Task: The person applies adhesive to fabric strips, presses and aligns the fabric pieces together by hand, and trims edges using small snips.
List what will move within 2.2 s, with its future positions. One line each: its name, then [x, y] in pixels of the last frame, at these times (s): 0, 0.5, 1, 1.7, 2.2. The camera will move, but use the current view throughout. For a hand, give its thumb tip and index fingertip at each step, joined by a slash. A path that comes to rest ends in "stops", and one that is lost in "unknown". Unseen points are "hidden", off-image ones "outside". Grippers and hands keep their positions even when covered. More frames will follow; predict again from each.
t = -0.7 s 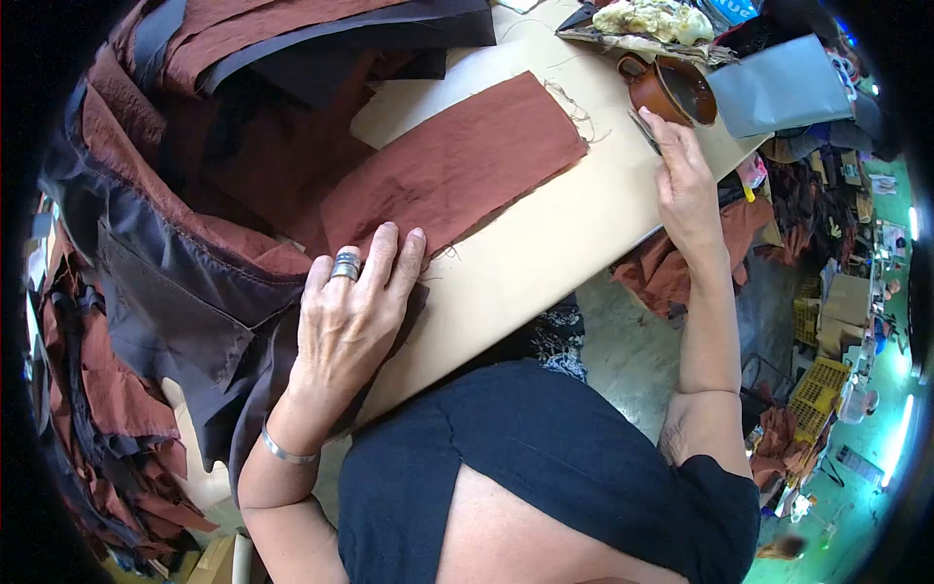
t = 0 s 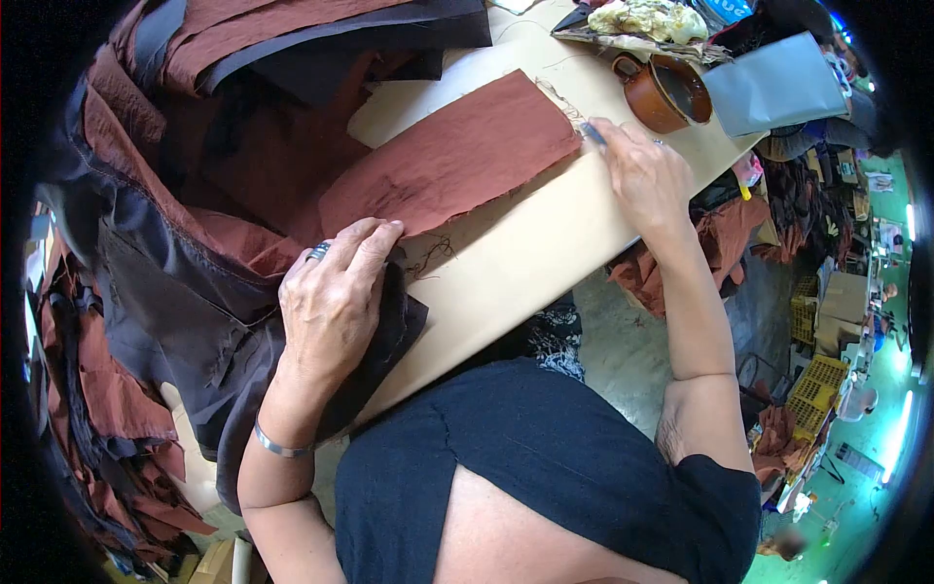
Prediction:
small thread snips: [593, 134] [576, 97] [571, 109] [592, 88] [704, 251]
left hand: [366, 263]/[391, 225] [363, 263]/[391, 228] [356, 260]/[382, 224] [347, 260]/[377, 219] [356, 243]/[375, 205]
right hand: [603, 154]/[594, 118] [596, 110]/[580, 86] [588, 124]/[571, 95] [600, 100]/[591, 78] [698, 261]/[703, 200]

